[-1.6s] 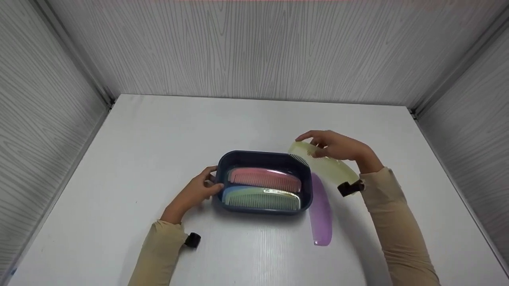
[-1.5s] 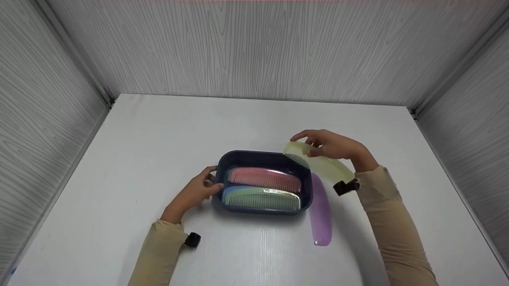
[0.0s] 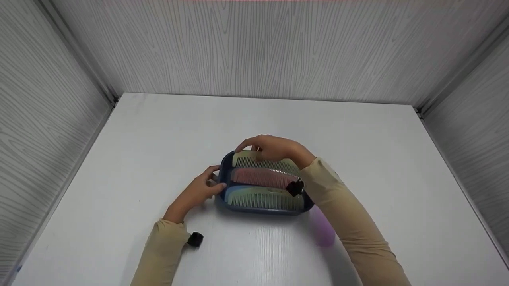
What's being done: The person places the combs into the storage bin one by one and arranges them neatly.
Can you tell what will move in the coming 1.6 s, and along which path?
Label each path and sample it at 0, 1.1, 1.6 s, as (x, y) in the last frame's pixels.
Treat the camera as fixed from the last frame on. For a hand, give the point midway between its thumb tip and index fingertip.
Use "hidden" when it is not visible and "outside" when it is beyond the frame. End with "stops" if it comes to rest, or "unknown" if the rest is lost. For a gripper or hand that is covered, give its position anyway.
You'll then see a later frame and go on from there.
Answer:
pale yellow comb: (269, 164) (266, 175) (268, 177)
right hand: (242, 151) (246, 158) (268, 146)

